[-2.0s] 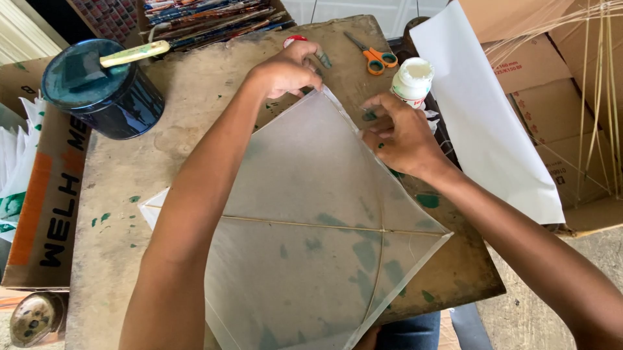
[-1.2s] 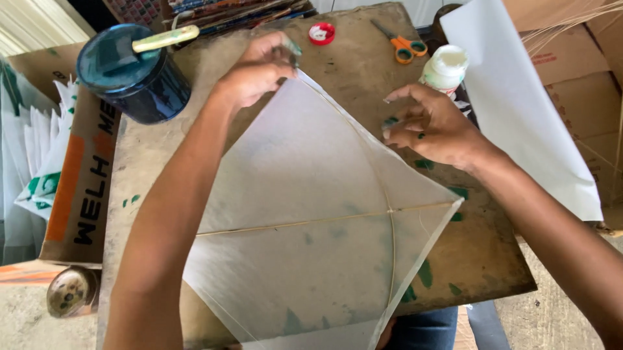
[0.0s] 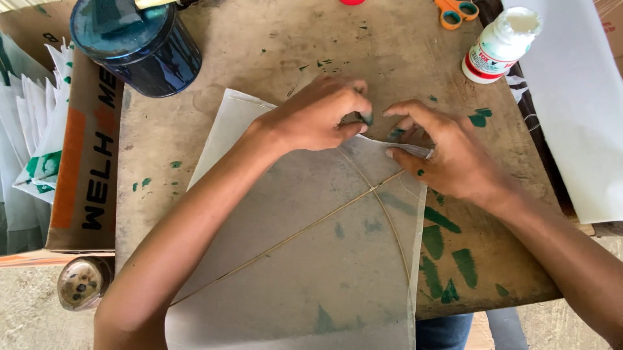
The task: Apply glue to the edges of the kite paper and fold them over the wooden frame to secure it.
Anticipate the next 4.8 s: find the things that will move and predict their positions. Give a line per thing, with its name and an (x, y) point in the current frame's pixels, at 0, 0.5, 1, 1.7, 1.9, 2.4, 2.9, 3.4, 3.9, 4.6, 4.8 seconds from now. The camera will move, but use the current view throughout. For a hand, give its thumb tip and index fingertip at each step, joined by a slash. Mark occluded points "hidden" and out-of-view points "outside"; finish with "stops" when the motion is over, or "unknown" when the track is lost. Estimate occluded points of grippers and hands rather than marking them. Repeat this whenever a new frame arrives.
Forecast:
white paper kite with wooden frame: (302, 229) (303, 227) (304, 228) (306, 229) (306, 229) (310, 226) (310, 224) (307, 224) (313, 228) (324, 227) (325, 228)
left hand: (364, 133)/(363, 128) (362, 137)/(346, 135) (364, 135)/(344, 132) (360, 129)/(347, 128) (360, 128)/(349, 130) (362, 124)/(360, 130) (368, 117)/(369, 122) (342, 100)/(350, 105) (256, 92)/(268, 64) (255, 91)/(261, 76) (253, 91)/(260, 78)
right hand: (391, 153)/(385, 116) (392, 157)/(386, 120) (394, 159)/(388, 119) (403, 145)/(394, 115) (405, 143)/(395, 114) (399, 142)/(392, 106) (391, 146)/(391, 111) (390, 150)/(397, 108) (314, 120)/(305, 75) (284, 98)/(269, 62) (283, 99)/(267, 61)

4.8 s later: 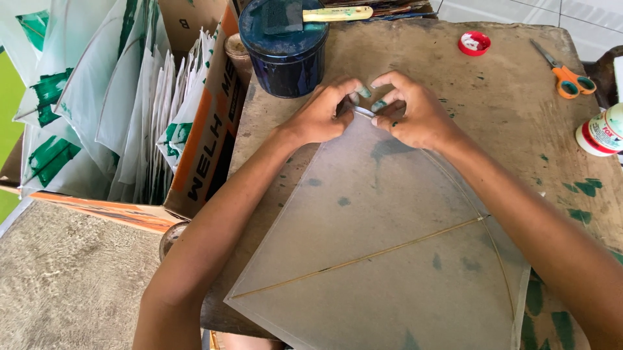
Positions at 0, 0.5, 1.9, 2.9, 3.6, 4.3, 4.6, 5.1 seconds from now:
left hand: (353, 108)/(364, 98) (350, 115)/(365, 97) (351, 113)/(360, 107) (350, 112)/(348, 115) (350, 112)/(348, 120) (347, 113)/(366, 120) (347, 116)/(365, 122) (344, 125)/(367, 94)
right hand: (377, 121)/(371, 85) (374, 125)/(368, 87) (380, 124)/(378, 87) (388, 126)/(377, 91) (390, 128)/(376, 105) (387, 129)/(369, 108) (387, 130)/(363, 103) (386, 130)/(362, 102)

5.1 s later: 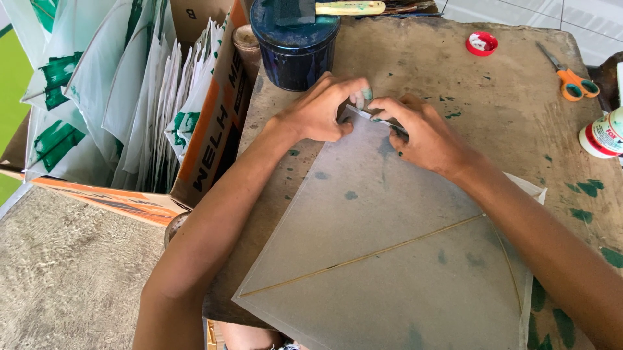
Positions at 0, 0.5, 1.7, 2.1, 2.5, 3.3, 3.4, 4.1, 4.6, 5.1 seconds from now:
white paper kite with wooden frame: (393, 247) (394, 246) (394, 248) (394, 248) (393, 248) (390, 248) (389, 249) (389, 248) (380, 245) (377, 240)
left hand: (347, 124)/(371, 93) (339, 116)/(361, 95) (340, 108)/(346, 111) (341, 109)/(346, 111) (337, 117)/(360, 100) (334, 118)/(372, 88) (336, 122)/(378, 93) (369, 126)/(379, 111) (425, 167)/(452, 161) (420, 141)/(437, 128)
right hand: (390, 129)/(367, 101) (390, 133)/(369, 103) (392, 133)/(369, 103) (392, 134)/(369, 102) (389, 134)/(370, 105) (390, 136)/(375, 99) (389, 136)/(374, 100) (442, 152)/(438, 114) (507, 180)/(510, 135) (484, 168)/(481, 130)

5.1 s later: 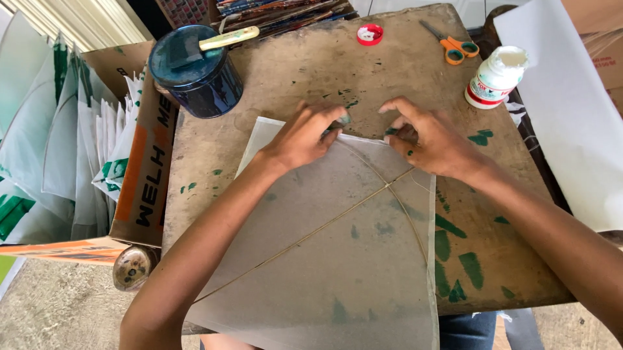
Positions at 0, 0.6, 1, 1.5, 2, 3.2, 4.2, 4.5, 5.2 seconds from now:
left hand: (339, 130)/(350, 114) (351, 153)/(363, 138) (352, 158)/(362, 142) (354, 161)/(354, 156) (354, 160)/(353, 156) (349, 156)/(353, 153) (394, 175)/(397, 174) stops
right hand: (391, 140)/(380, 107) (385, 143)/(379, 112) (385, 141)/(377, 111) (387, 140)/(379, 112) (387, 139)/(379, 112) (406, 134)/(397, 105) (432, 149)/(425, 114) (445, 151)/(425, 121) (447, 154)/(421, 121)

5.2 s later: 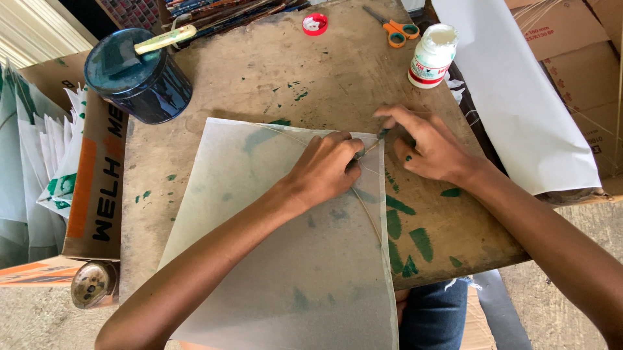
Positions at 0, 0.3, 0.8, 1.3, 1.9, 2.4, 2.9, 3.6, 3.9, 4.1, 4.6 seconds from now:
white paper kite with wooden frame: (288, 229) (288, 230) (290, 231) (283, 231) (268, 243) (237, 262) (190, 257) (73, 286) (59, 227) (29, 162) (84, 58)
left hand: (353, 165)/(357, 159) (355, 166)/(357, 162) (356, 164)/(354, 163) (356, 163)/(358, 159) (379, 174)/(344, 170) (355, 192)/(360, 189) (325, 219)/(333, 209) (265, 206)/(286, 207) (240, 208)/(283, 195) (262, 183)/(298, 162) (342, 182)/(358, 125)
right hand: (401, 137)/(373, 107) (404, 139)/(378, 109) (399, 146)/(376, 109) (386, 150)/(371, 125) (363, 159)/(363, 127) (364, 164)/(395, 103) (358, 170)/(382, 108) (335, 168)/(337, 106) (339, 165)/(341, 103) (342, 164)/(340, 93) (345, 167)/(353, 92)

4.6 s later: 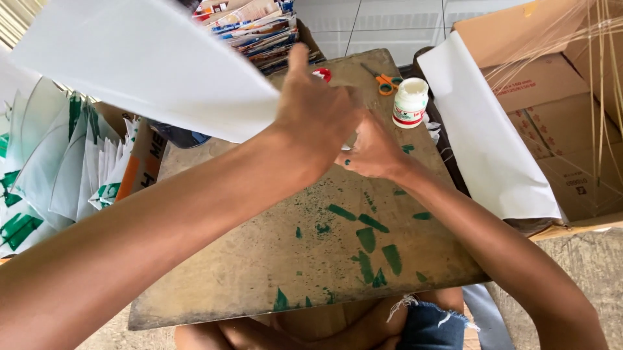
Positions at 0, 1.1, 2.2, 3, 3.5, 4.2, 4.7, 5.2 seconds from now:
white paper kite with wooden frame: (161, 63) (244, 45) (284, 65) (308, 87) (314, 93) (316, 96) (312, 98) (307, 103)
left hand: (313, 158)/(324, 117) (290, 143)/(290, 145) (254, 135)/(261, 122) (278, 147)/(289, 136) (302, 140)/(318, 135) (315, 155)/(324, 155) (309, 165)/(322, 163) (303, 171)/(319, 167)
right hand: (317, 149)/(324, 97) (332, 132)/(359, 94) (345, 136)/(343, 114) (347, 147)/(345, 134) (354, 152)/(354, 141) (356, 161)/(357, 154) (356, 165)/(357, 155) (360, 164)/(358, 151)

